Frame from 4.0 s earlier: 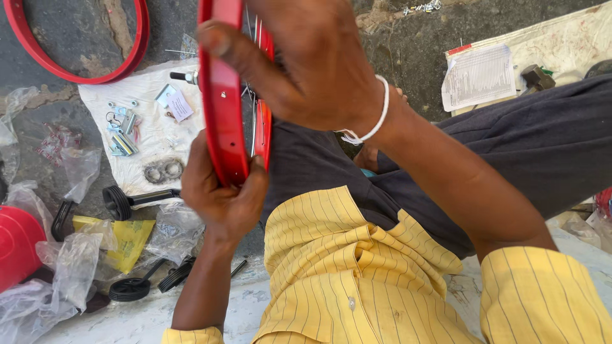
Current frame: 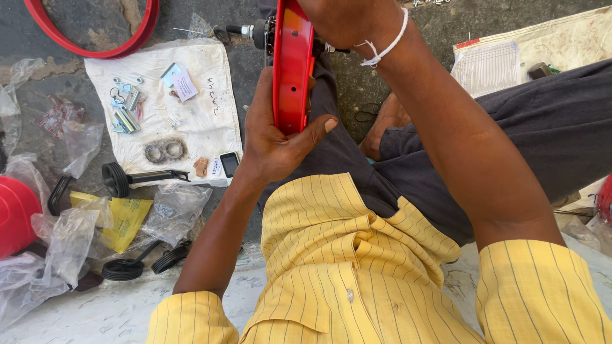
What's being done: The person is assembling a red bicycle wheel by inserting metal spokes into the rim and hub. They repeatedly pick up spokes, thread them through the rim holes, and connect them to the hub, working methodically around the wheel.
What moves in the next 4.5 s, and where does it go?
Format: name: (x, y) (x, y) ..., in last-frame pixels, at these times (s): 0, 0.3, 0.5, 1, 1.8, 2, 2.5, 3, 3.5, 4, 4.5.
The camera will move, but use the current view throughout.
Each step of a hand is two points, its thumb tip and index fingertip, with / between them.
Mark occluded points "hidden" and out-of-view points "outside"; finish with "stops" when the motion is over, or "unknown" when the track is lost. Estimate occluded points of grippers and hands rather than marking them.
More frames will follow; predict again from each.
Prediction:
red bicycle wheel with black hub and spokes: (293, 48) (279, 27) (275, 18) (282, 5) (283, 28) (280, 31) (264, 54) (278, 48) (281, 49) (280, 49) (286, 45)
small silver spoke nipple: hidden hidden hidden hidden (315, 58) (286, 104) (267, 115) hidden hidden hidden hidden
left hand: (334, 120)/(301, 70) (319, 114)/(285, 82) (318, 116)/(285, 91) (328, 116)/(291, 75) (334, 112)/(313, 76) (330, 113)/(310, 78) (271, 123)/(276, 101) (208, 110)/(220, 113) (204, 120)/(222, 118) (201, 122)/(217, 121) (216, 119)/(218, 97)

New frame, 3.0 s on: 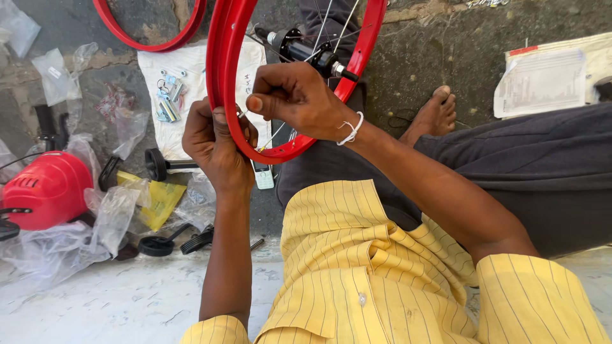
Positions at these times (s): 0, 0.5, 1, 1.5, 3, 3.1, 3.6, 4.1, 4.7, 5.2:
left hand: (219, 109)/(232, 112) (214, 119)/(234, 116) (212, 120)/(229, 120) (226, 118)/(231, 96) (225, 129)/(230, 99) (224, 130)/(229, 100) (221, 131)/(227, 101) (224, 126)/(234, 101) (234, 130)/(232, 96) (225, 127)/(233, 93)
right hand: (251, 104)/(263, 108) (250, 113)/(268, 110) (252, 114)/(265, 112) (248, 115)/(242, 106) (347, 72)/(347, 65) (358, 54)/(360, 42) (364, 29)/(366, 21) (302, 98)/(300, 81) (253, 127)/(238, 89) (251, 113)/(257, 113)

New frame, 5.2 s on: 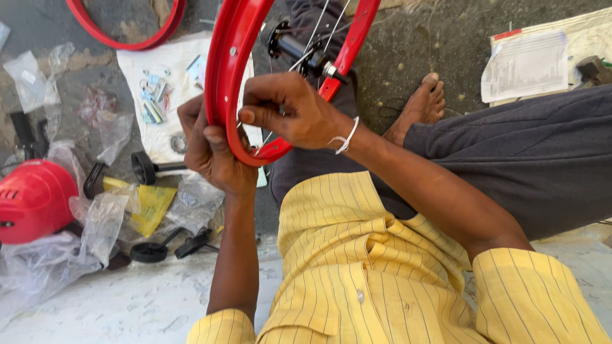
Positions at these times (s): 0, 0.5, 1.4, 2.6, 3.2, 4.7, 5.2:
red bicycle wheel with black hub and spokes: (290, 50) (290, 46) (297, 47) (297, 52) (278, 43) (299, 54) (292, 53)
left hand: (214, 135)/(220, 99) (217, 131)/(216, 96) (220, 132)/(221, 97) (219, 126)/(219, 89) (202, 128)/(236, 108) (227, 153)/(262, 137) (219, 151)/(255, 135)
right hand: (241, 118)/(248, 117) (239, 130)/(217, 101) (246, 115)/(262, 118) (243, 111)/(247, 111) (376, 17)/(372, 12) outside unknown

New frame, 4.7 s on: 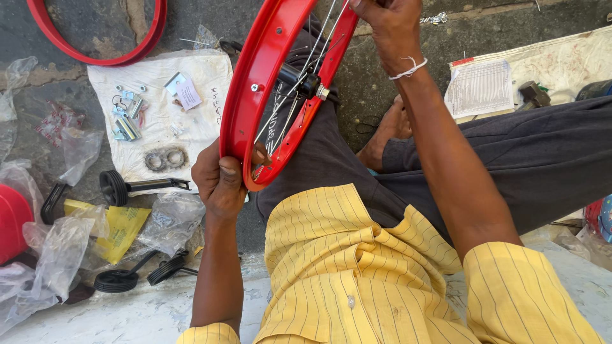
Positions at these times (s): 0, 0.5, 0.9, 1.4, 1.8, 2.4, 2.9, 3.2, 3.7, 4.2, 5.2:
red bicycle wheel with black hub and spokes: (287, 76) (283, 75) (279, 79) (273, 78) (282, 80) (285, 80) stops
left hand: (224, 168)/(254, 152) (215, 166)/(247, 151) (212, 160)/(243, 143) (190, 144)/(229, 141) (205, 144)/(192, 125) (198, 144)/(198, 133) (198, 143)/(197, 138) (198, 143)/(201, 133) (206, 141)/(205, 127) (205, 144)/(205, 130) (207, 148)/(207, 139)

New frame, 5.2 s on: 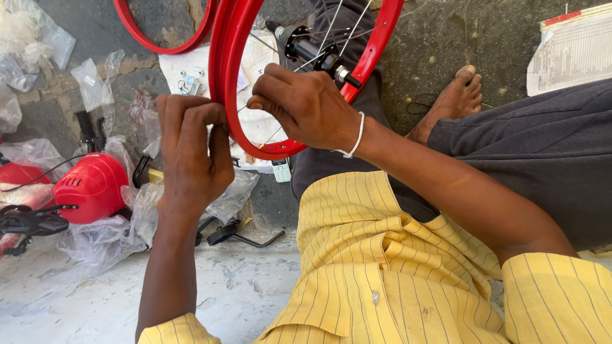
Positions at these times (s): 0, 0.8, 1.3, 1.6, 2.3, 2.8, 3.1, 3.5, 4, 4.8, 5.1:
red bicycle wheel with black hub and spokes: (302, 50) (302, 44) (343, 38) (363, 8) (296, 36) (283, 53) (270, 50) (263, 57) (281, 44) stops
left hand: (224, 120)/(220, 112) (224, 106)/(215, 96) (292, 23)/(283, 34) outside (275, 60)/(271, 36) (261, 87)/(258, 56) (272, 97)/(259, 58) (281, 109)/(259, 74) (304, 109)/(269, 33) (297, 72)/(260, 10) (295, 82)/(265, 11)
right hand: (250, 105)/(266, 96) (250, 104)/(263, 95) (381, 25)/outside (393, 40)/(420, 37) (399, 7)/outside outside (379, 92)/(373, 80) (356, 6)/(330, 8) (341, 112)/(330, 78) (344, 73)/(349, 65) (327, 28)/(320, 13)

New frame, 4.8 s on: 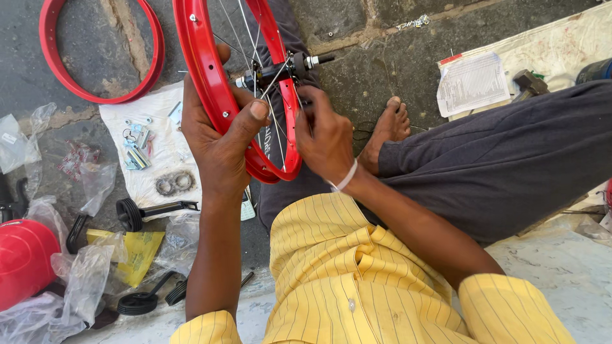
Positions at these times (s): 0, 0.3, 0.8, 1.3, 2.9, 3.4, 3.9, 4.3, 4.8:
red bicycle wheel with black hub and spokes: (244, 76) (245, 79) (245, 85) (250, 93) (256, 106) (261, 106) (221, 87) (227, 66) (264, 69)
left hand: (264, 103)/(225, 56) (263, 112)/(230, 57) (270, 120)/(247, 80) (278, 165)/(251, 127) (266, 194)/(246, 172) (277, 190)/(257, 167) (262, 170)/(234, 145) (274, 153)/(248, 124) (301, 147)/(281, 96)
right hand: (297, 107)/(300, 100) (281, 70)/(275, 58) (271, 100)/(255, 82) (314, 37)/(310, 29) (293, 23)/(291, 9) unknown

